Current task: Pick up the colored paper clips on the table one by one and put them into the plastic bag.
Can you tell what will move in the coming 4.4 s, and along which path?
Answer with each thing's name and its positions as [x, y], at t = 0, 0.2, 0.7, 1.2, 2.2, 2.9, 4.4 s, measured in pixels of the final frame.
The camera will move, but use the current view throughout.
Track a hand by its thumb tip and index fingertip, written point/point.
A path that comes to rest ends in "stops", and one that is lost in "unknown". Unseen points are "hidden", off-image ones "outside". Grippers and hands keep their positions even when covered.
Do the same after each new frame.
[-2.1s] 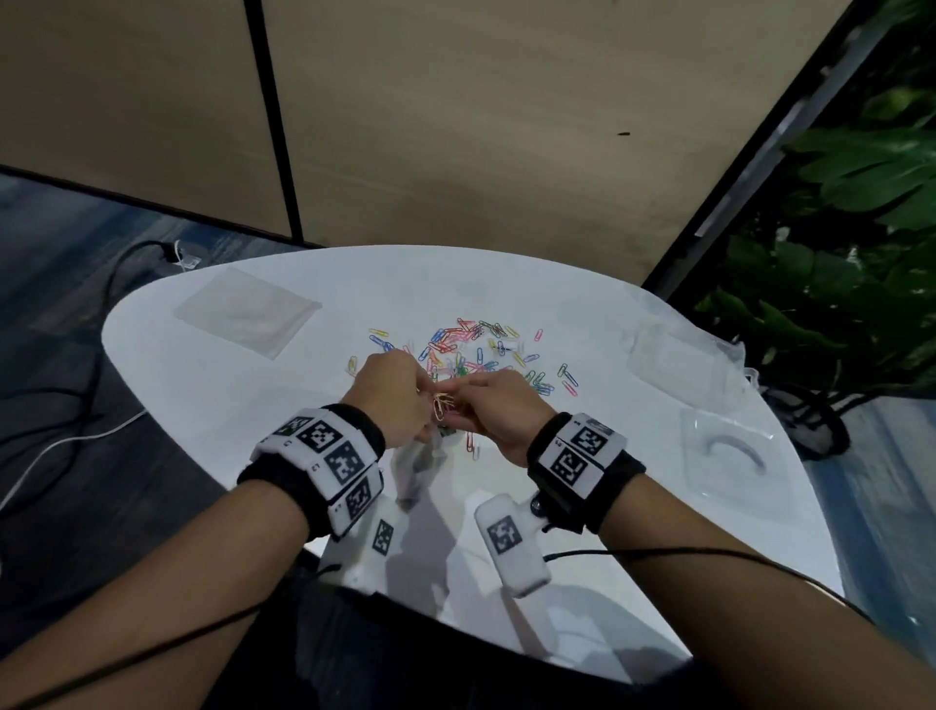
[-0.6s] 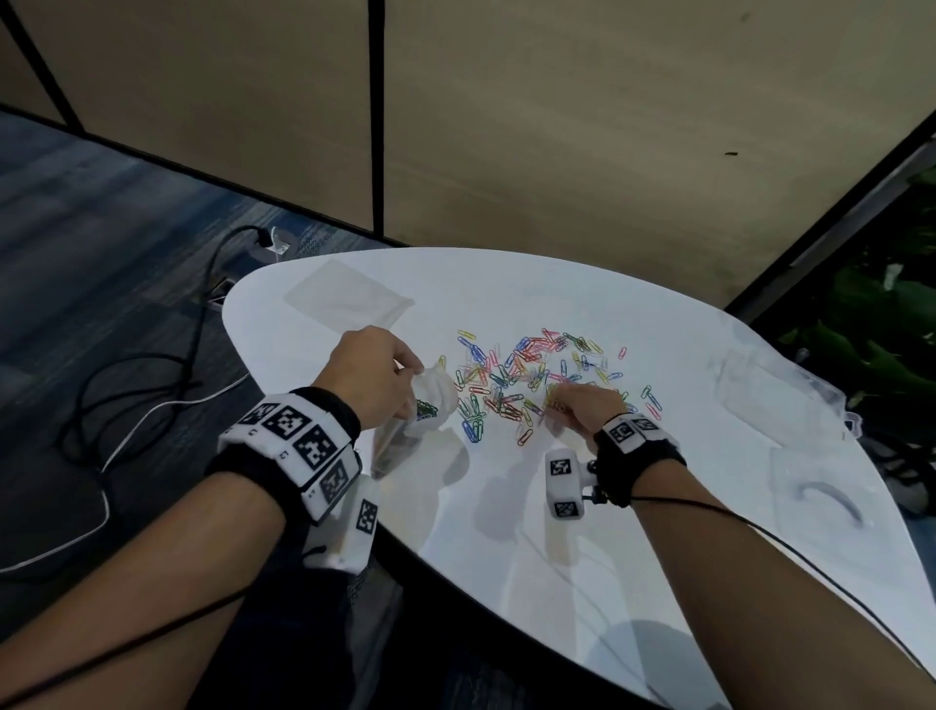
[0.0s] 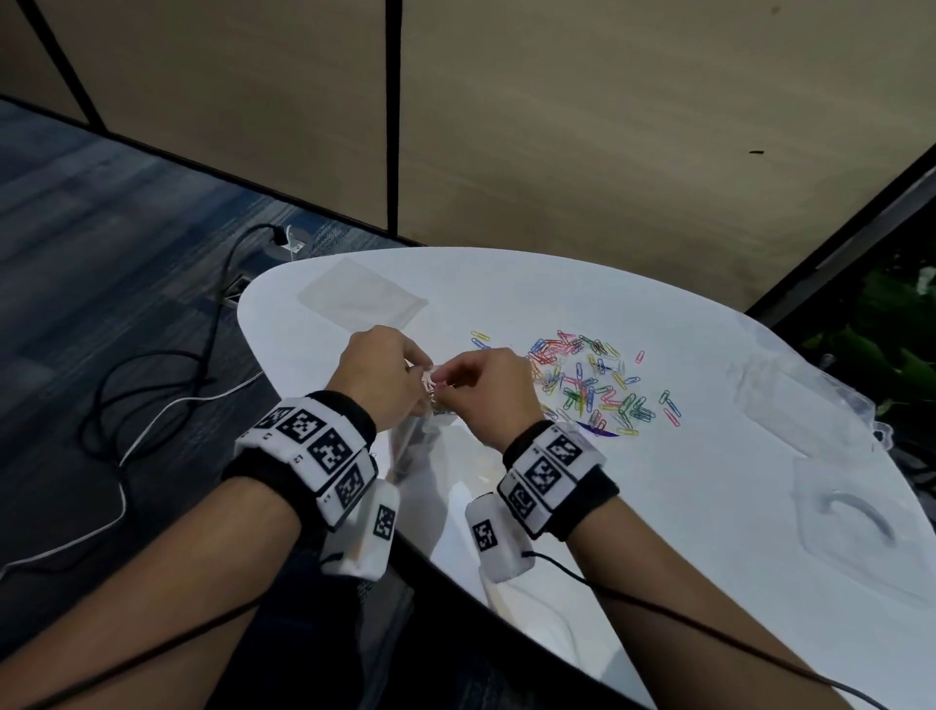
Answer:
small clear plastic bag: [420, 425] [416, 429] [404, 401] [407, 402] [430, 419] [436, 426] [446, 411]
left hand: [412, 366]/[427, 370] [409, 365]/[422, 366] [376, 353]/[390, 352] [387, 363]/[401, 358] [428, 365]/[445, 367] stops
right hand: [440, 390]/[434, 380] [446, 381]/[427, 373] [463, 362]/[452, 347] [496, 423]/[485, 406] [454, 382]/[445, 370] [466, 399]/[447, 404] [569, 394]/[560, 396]

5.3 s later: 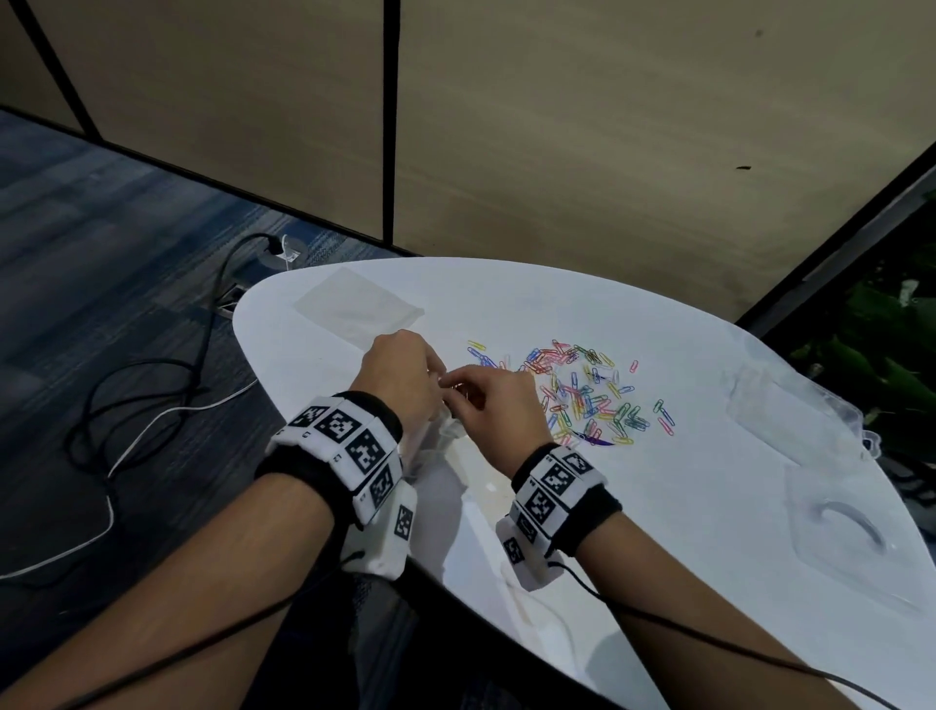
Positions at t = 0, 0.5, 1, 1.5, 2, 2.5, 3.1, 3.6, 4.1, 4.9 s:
left hand: [433, 379]/[445, 379] [419, 374]/[436, 375] [411, 370]/[427, 373] [410, 373]/[427, 375] [427, 374]/[440, 380] [423, 372]/[438, 377] [412, 372]/[426, 376] [421, 372]/[437, 378] stops
right hand: [449, 393]/[440, 387] [484, 373]/[458, 374] [468, 383]/[467, 361] [523, 389]/[514, 390] [456, 398]/[452, 386] [450, 402]/[438, 401] [522, 431]/[520, 394] [567, 399]/[560, 391] [460, 392]/[455, 380] [450, 409]/[435, 425]

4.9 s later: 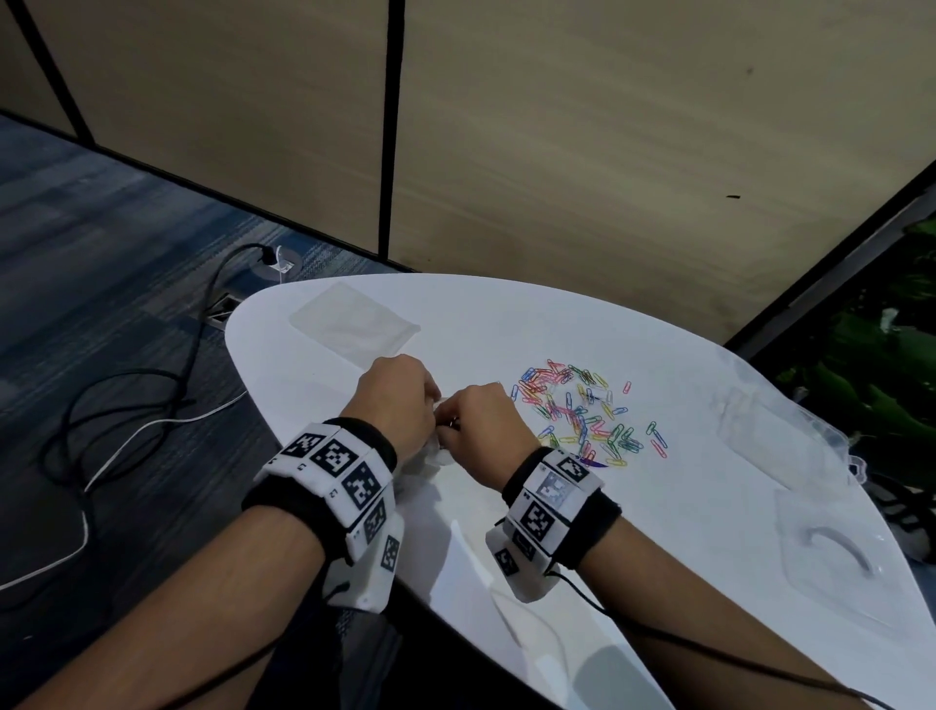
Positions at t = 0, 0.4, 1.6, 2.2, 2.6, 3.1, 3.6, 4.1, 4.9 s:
small clear plastic bag: [424, 460] [441, 446] [468, 445] [548, 483] [570, 482] [556, 483] [513, 431] [479, 407] [491, 414]
left hand: [423, 395]/[439, 396] [423, 394]/[438, 394] [450, 408]/[463, 407] [558, 429]/[570, 442] [591, 424]/[596, 438] [584, 440]/[578, 433] [501, 381]/[505, 396] [478, 362]/[486, 373] [492, 368]/[499, 381]
right hand: [447, 430]/[432, 445] [490, 407]/[457, 411] [598, 440]/[595, 434] [573, 442]/[573, 436] [584, 455]/[570, 445] [597, 457]/[579, 460] [579, 509]/[624, 478] [551, 422]/[542, 399] [531, 393]/[530, 399]

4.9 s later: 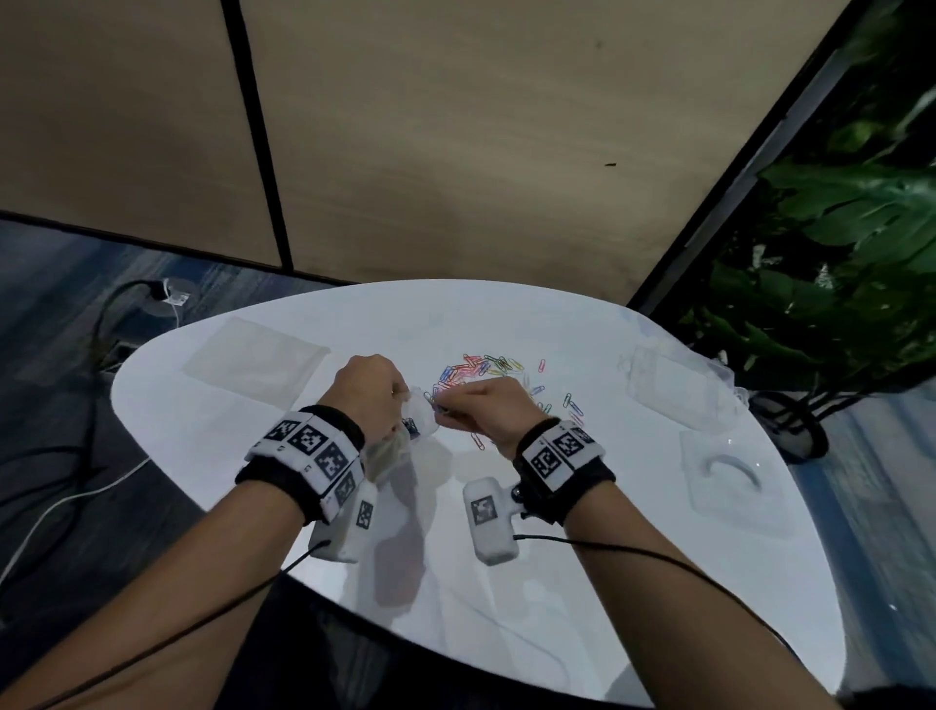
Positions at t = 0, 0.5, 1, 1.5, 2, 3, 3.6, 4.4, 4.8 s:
small clear plastic bag: [404, 433] [381, 432] [390, 420] [395, 421] [417, 433] [423, 423] [418, 428] [411, 435] [409, 443]
colored paper clips: [490, 375] [490, 375] [502, 382] [480, 402] [494, 392] [494, 392] [471, 405] [442, 407] [536, 404]
left hand: [396, 390]/[407, 398] [365, 387]/[375, 394] [379, 378]/[387, 384] [388, 376]/[397, 383] [417, 390]/[429, 401] [413, 381]/[427, 385] [409, 382]/[422, 386] [412, 384]/[424, 389] [416, 385]/[431, 395]
right hand: [437, 406]/[439, 411] [434, 391]/[409, 389] [450, 389]/[439, 366] [495, 378]/[489, 376] [446, 412]/[446, 403] [494, 383]/[476, 375] [491, 394]/[485, 365] [448, 408]/[444, 399] [444, 411]/[424, 407]

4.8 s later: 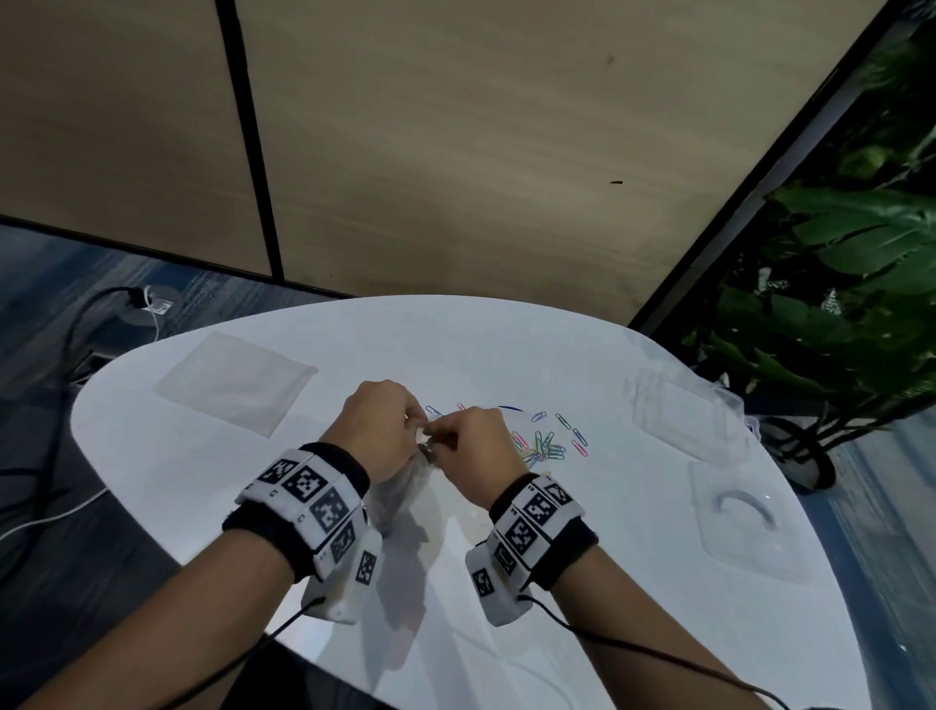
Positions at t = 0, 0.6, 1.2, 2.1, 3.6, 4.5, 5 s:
small clear plastic bag: [401, 482] [409, 466] [408, 469] [395, 485] [389, 473] [376, 479] [372, 457]
colored paper clips: [541, 439] [484, 436] [480, 442] [415, 443] [462, 435] [386, 439] [454, 466]
left hand: [411, 417]/[427, 428] [405, 413]/[419, 420] [399, 417]/[414, 423] [405, 422]/[418, 433] [374, 423]/[391, 428] [367, 421]/[385, 430] [349, 414]/[369, 417]
right hand: [441, 445]/[419, 439] [522, 435]/[529, 408] [516, 467]/[500, 460] [426, 451]/[415, 442] [465, 462]/[469, 423] [393, 440]/[388, 439] [438, 406]/[394, 407]

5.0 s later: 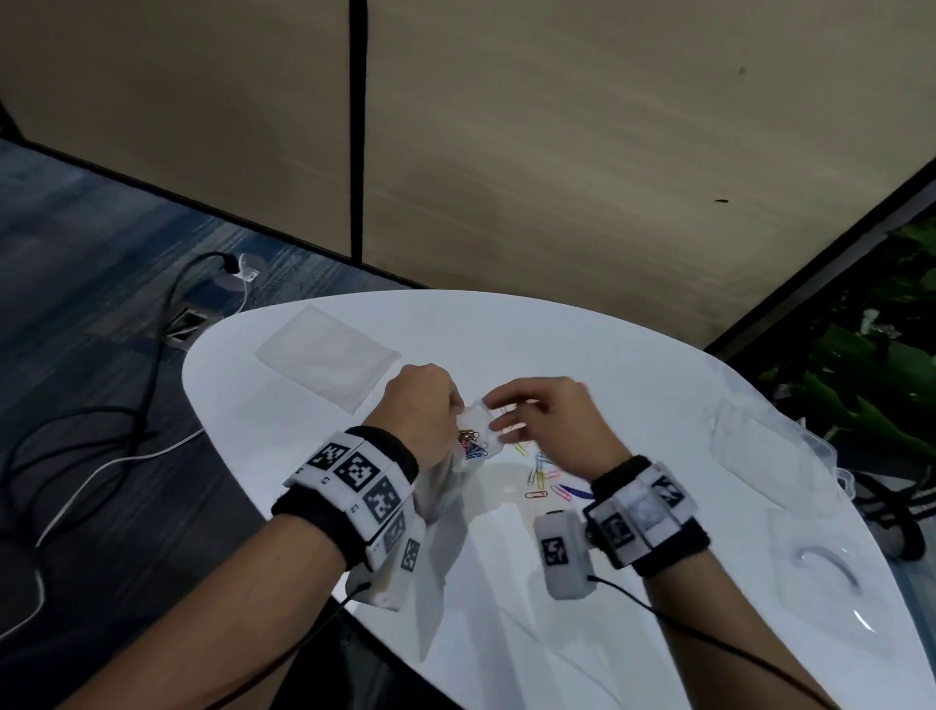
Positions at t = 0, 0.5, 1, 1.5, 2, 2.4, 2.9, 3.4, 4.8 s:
small clear plastic bag: [464, 451] [460, 448] [463, 456] [468, 456] [444, 454] [388, 453] [398, 449] [403, 448] [449, 470]
colored paper clips: [544, 473] [538, 483] [534, 489] [545, 484] stops
left hand: [448, 405]/[463, 411] [443, 398]/[459, 406] [453, 403]/[468, 409] [458, 403]/[473, 409] [430, 400]/[444, 408] [369, 400]/[384, 406] [382, 397]/[400, 404] [392, 401]/[406, 401] [444, 419]/[458, 425]
right hand: [532, 410]/[491, 405] [505, 448]/[496, 419] [563, 526]/[556, 521] [527, 408]/[525, 404] [598, 456]/[613, 451] [504, 465]/[513, 436] [510, 496]/[507, 469] [518, 523]/[520, 478] [490, 438]/[489, 431]

